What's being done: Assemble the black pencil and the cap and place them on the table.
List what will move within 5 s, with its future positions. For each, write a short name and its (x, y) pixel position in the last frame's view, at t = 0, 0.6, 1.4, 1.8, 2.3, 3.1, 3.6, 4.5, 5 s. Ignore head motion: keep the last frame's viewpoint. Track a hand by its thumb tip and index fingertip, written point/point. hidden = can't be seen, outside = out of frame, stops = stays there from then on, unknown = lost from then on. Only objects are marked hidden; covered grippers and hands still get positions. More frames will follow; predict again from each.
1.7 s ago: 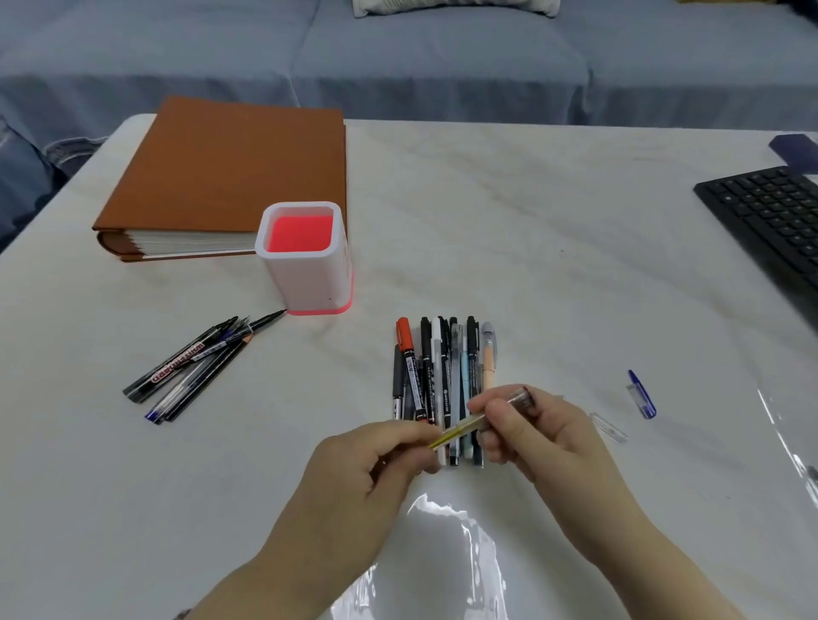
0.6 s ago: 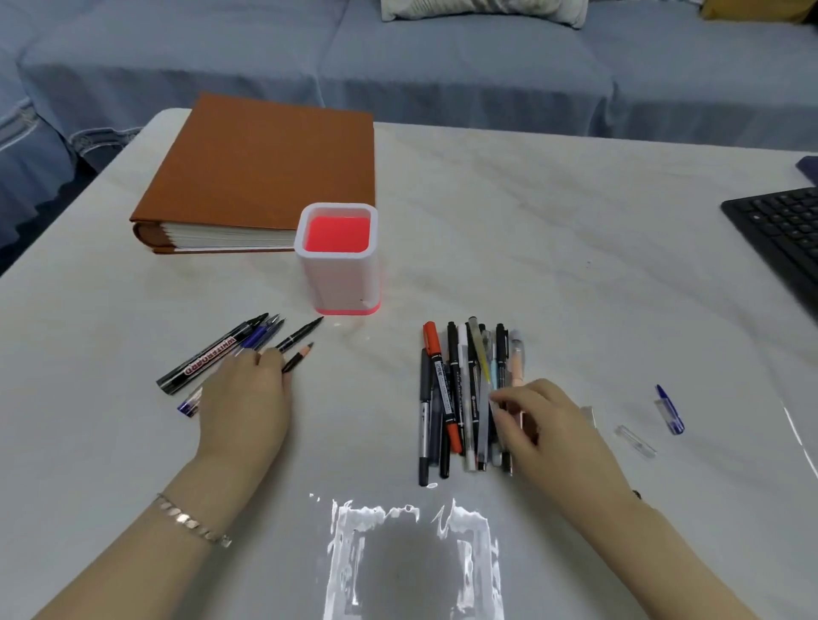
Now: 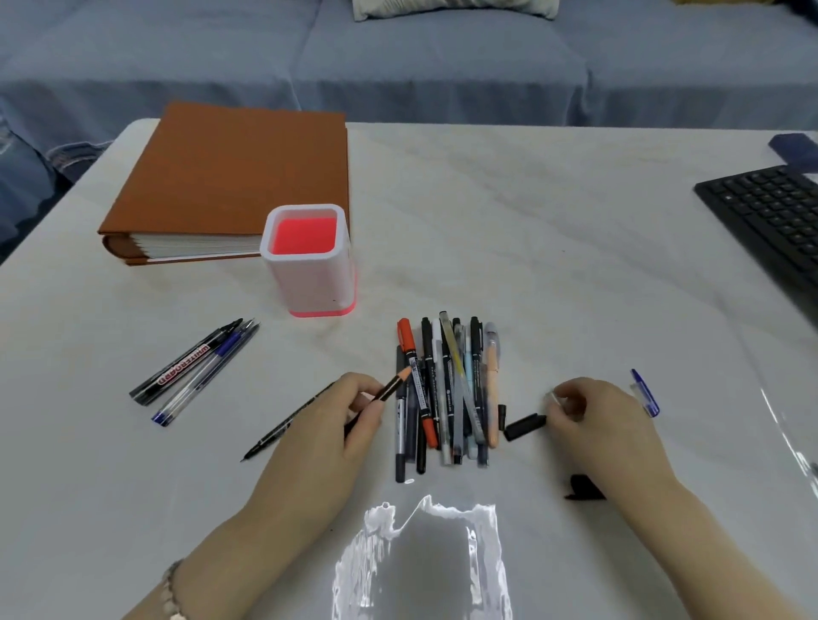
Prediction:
black pencil: (372, 403) (398, 431) (468, 443) (542, 412) (595, 393) stops
clear pencil cap: (556, 401) (499, 394) (514, 403) (556, 381) (599, 359) stops
thin black twin-tip marker: (291, 419) (320, 437) (353, 457) (344, 447) (371, 429) (411, 438) (434, 437) (447, 433) (342, 393)
slim black cap with clip: (524, 426) (524, 426) (524, 426) (524, 426) (530, 425) (532, 389) (511, 417) (480, 431) (290, 369)
left hand: (381, 398)/(393, 404) (408, 434)/(427, 425) (394, 447)/(376, 416) (351, 438)/(345, 446) (376, 430)/(374, 439) (424, 442)/(444, 442) (436, 450)/(449, 425) (442, 429)/(455, 448) (343, 381)/(342, 380)
right hand: (552, 393)/(547, 393) (490, 385)/(479, 389) (509, 375)/(495, 400) (561, 327)/(546, 334) (517, 419)/(515, 398) (541, 382)/(534, 384) (513, 403)/(505, 398) (484, 433)/(467, 414) (507, 400)/(501, 397)

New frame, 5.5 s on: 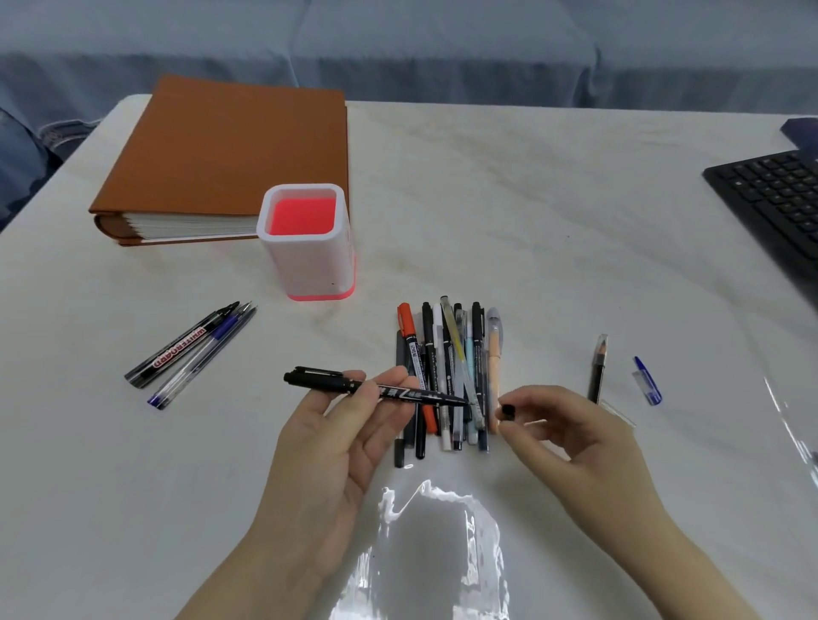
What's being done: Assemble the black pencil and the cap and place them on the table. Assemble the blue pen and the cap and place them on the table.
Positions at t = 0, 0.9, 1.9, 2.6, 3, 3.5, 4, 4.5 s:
thin black twin-tip marker: (381, 390) (406, 415) (502, 362) (542, 397) stops
slim black cap with clip: (316, 378) (336, 405) (482, 311) (561, 344) stops
small black cap: (507, 412) (494, 423) hidden hidden hidden hidden hidden hidden
gray gel pen: (210, 357) (210, 357) (236, 318) (326, 345) (433, 381) (478, 403) (478, 426) (493, 431)
clear pen cap with clip: (617, 414) (617, 414) hidden hidden hidden (579, 398) (569, 408) (541, 426)
left hand: (373, 381)/(374, 374) (408, 410)/(392, 394) (222, 371)/(229, 347) (317, 355)/(315, 358) (419, 383)/(431, 386) (467, 415)/(471, 398) (473, 444)/(491, 425) (465, 436)/(476, 432)
right hand: (489, 425)/(488, 405) (492, 445)/(471, 415) (504, 380)/(502, 383) (538, 402)/(527, 379) (604, 409)/(607, 404) (564, 409)/(558, 398) (538, 417)/(535, 392) (521, 430)/(495, 421)

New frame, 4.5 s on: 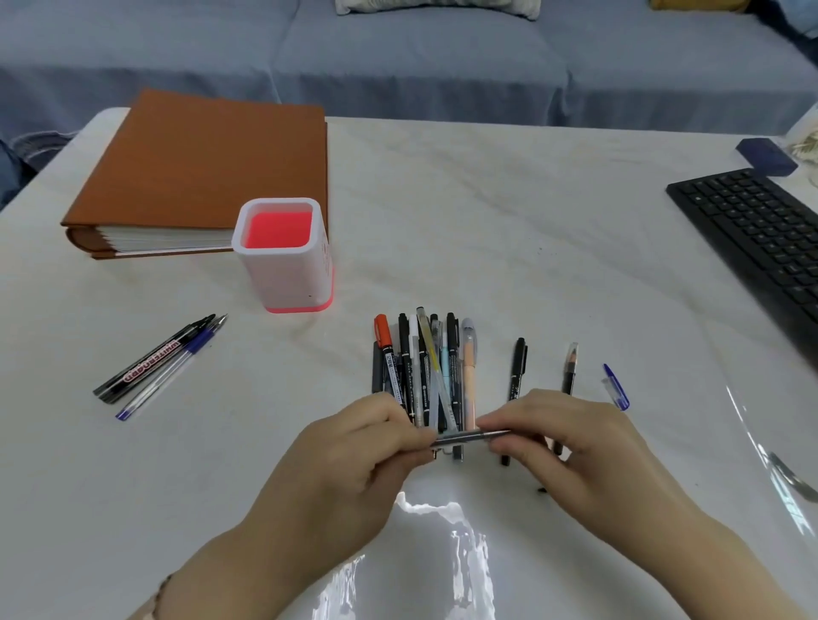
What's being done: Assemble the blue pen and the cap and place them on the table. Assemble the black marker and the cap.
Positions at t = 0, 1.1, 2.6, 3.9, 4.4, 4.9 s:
gray gel pen: (458, 438) (485, 401) (503, 409) stops
clear pen cap with clip: (505, 432) (500, 339) (509, 353) stops
blue pen: (171, 368) (196, 356) (433, 406) (492, 388) (484, 385) (484, 385)
blue pen cap: (616, 387) (616, 387) (527, 384) (505, 330) (484, 341) (484, 341)
black whiteboard marker: (153, 360) (153, 360) (153, 360) (153, 360) (176, 339) (300, 403)
left hand: (433, 444)/(444, 440) (182, 400)/(183, 381) (425, 413)/(434, 413) (388, 405)/(406, 406) (166, 366)/(167, 347) (314, 402)/(327, 395)
right hand: (487, 437)/(463, 429) (473, 345)/(490, 306) (545, 359)/(518, 366) (492, 339)/(491, 349) (428, 357)/(427, 344) (508, 410)/(495, 404)

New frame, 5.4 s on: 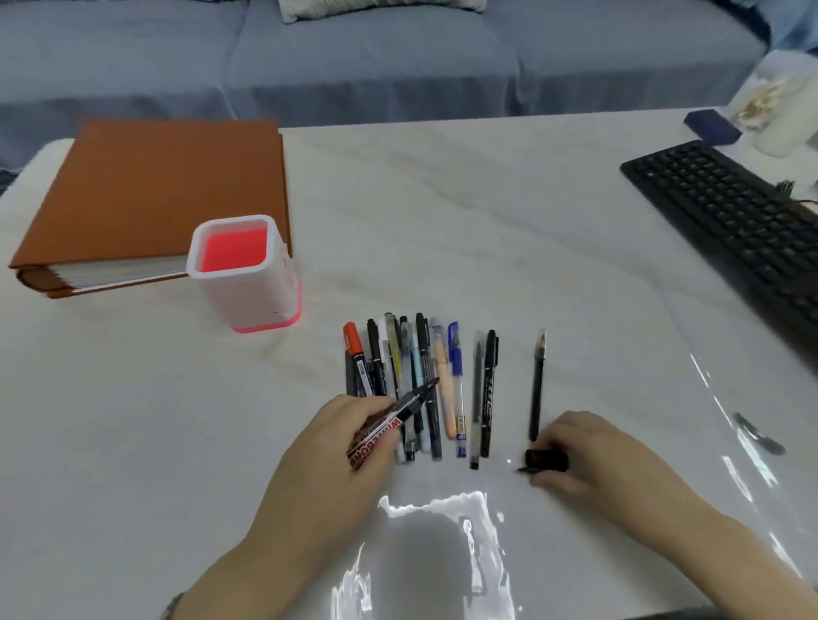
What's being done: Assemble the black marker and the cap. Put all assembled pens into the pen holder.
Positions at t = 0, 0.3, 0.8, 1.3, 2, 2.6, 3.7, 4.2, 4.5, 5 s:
black pencil: (537, 389) (537, 389) (537, 389) (537, 389) (537, 389) (537, 389) (530, 399) (364, 267) (309, 302) (231, 354)
thin black twin-tip marker: (488, 394) (488, 394) (488, 394) (488, 394) (488, 394) (488, 394) (523, 396) (376, 247) (308, 352) (297, 341)
slim black cap with clip: (492, 348) (492, 348) (492, 348) (492, 348) (492, 348) (492, 348) (518, 353) (447, 220) (331, 336) (323, 327)
gray gel pen: (477, 400) (477, 400) (477, 400) (477, 400) (477, 400) (477, 400) (477, 400) (477, 400) (477, 400) (460, 416)
black whiteboard marker: (387, 424) (412, 430) (418, 445) (430, 459) (407, 411) (218, 365) (276, 332) stops
wide black marker cap: (546, 460) (554, 397) (518, 398) (494, 437) (490, 380) (273, 337) (315, 311) stops
white and pink pen holder: (245, 274) (245, 274) (245, 274) (245, 274) (247, 275) (269, 381) (307, 374) stops
left hand: (400, 426)/(416, 411) (423, 432)/(443, 419) (435, 444)/(461, 427) (468, 479)/(476, 446) (246, 300)/(215, 240) (258, 416)/(265, 413) (296, 403)/(301, 406) stops
right hand: (522, 470)/(526, 452) (531, 406)/(533, 394) (521, 404)/(497, 388) (494, 389)/(478, 439) (449, 361)/(459, 388) (233, 336)/(245, 326) (501, 372)/(526, 357) (379, 238)/(382, 243) (323, 327)/(341, 307) (444, 366)/(461, 375)

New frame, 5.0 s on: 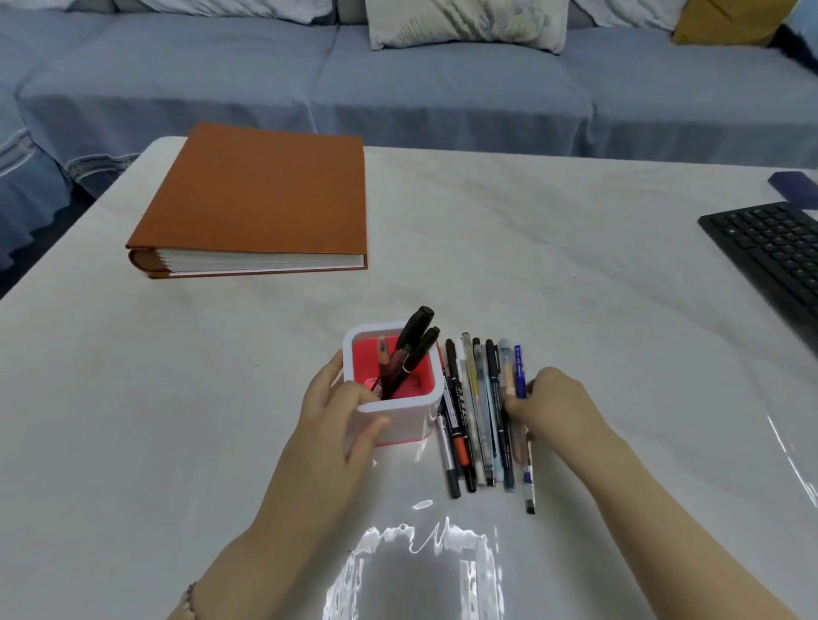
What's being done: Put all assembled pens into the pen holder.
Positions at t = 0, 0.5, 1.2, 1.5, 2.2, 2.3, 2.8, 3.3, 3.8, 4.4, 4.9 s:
gray gel pen: (528, 450) (562, 288) (361, 356) (361, 356) (361, 356) (361, 356) (361, 356) (361, 356) hidden hidden hidden
blue pen: (523, 415) (595, 279) (368, 358) (368, 358) (368, 358) (368, 358) (368, 358) (368, 358) (368, 358) (368, 358) (475, 320)
blue pen cap: (519, 360) (679, 216) (352, 338) (352, 338) (352, 338) (352, 338) (352, 338) (352, 338) (352, 338) (352, 338) (473, 287)
black whiteboard marker: (406, 348) (406, 348) (406, 348) (406, 348) (406, 348) (406, 348) (406, 348) (406, 348) (406, 348) (406, 348) (498, 300)
wide black marker cap: (415, 326) (415, 326) (415, 326) (415, 326) (415, 326) (415, 326) (415, 326) (415, 326) (415, 326) (415, 326) (504, 290)
white and pink pen holder: (394, 384) (394, 384) (394, 384) (394, 384) (394, 384) (394, 384) (394, 384) (394, 384) (394, 384) (394, 384) (491, 360)
peach pen and black pen bunch: (504, 408) (504, 408) (506, 409) (522, 408) (413, 367) (420, 377) (420, 377) (420, 377) hidden hidden (532, 377)
bunch of black and clear pens: hidden hidden (487, 434) (487, 434) (487, 434) (487, 434) (501, 410) (540, 314) (431, 318) (404, 339) (529, 320)
right hand: (509, 397)/(528, 409) (532, 264)/(530, 274) (488, 388)/(511, 373) (506, 392)/(519, 405) (415, 366)/(434, 329) (481, 360)/(494, 344) (485, 397)/(511, 407) (526, 296)/(522, 319) (414, 324)/(411, 327) (373, 368)/(391, 279) (468, 409)/(496, 306)

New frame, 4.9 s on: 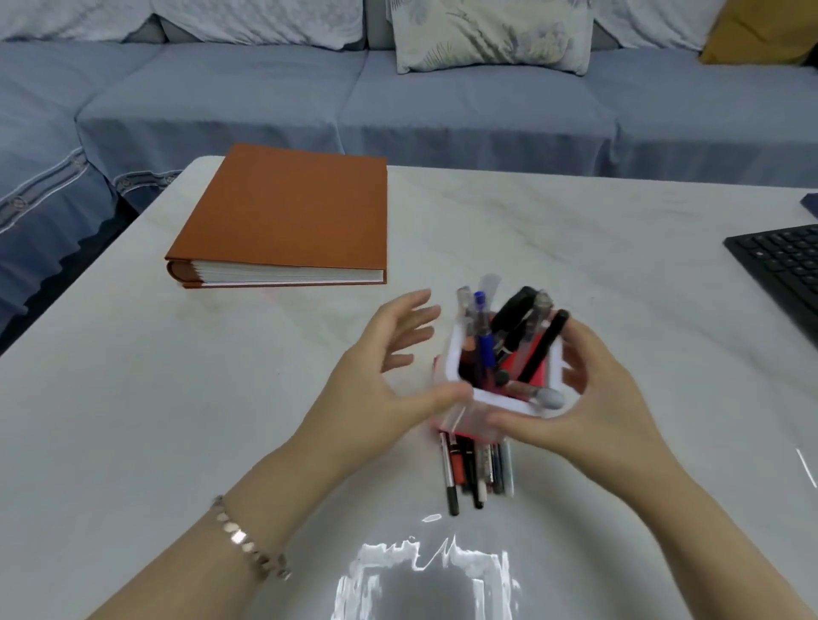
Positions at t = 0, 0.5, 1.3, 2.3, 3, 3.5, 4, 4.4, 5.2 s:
yellow pen: (488, 415) (488, 415) (488, 415) (488, 415) (488, 415) hidden hidden hidden (449, 384)
blue pen: (484, 337) (584, 367) (603, 363) stops
blue pen cap: (481, 308) (583, 340) stops
black whiteboard marker: (507, 320) (593, 354) stops
wide black marker cap: (514, 309) (602, 346) stops
white and pink pen holder: (501, 377) (575, 409) (582, 412) stops
peach pen and black pen bunch: (539, 395) (615, 417) (623, 417) stops
bunch of black and clear pens: (536, 340) (635, 376) (664, 374) stops
red marker and gray pen bunch: (454, 465) (447, 426) (523, 282) (607, 384) stops
black pen and frosted pen bunch: hidden (497, 445) (497, 445) (497, 445) (438, 391) (563, 315) (571, 345) (569, 367) (569, 367)
white pen: hidden (481, 432) (481, 432) (481, 432) (481, 432) hidden hidden hidden (444, 373)
left hand: (482, 395)/(441, 294) (456, 406)/(435, 393) (518, 262)/(539, 245) (508, 347)/(515, 298) (434, 387)/(425, 394) (582, 303)/(601, 308) (590, 331)/(602, 267) (549, 348)/(558, 307) (416, 400)/(416, 391)
right hand: (477, 424)/(507, 325) (558, 430)/(603, 346) (563, 428)/(611, 344) (563, 428)/(622, 358) (563, 427)/(622, 364) (564, 429)/(613, 372) (560, 429)/(611, 359) (568, 432)/(617, 381) (568, 427)/(626, 377)

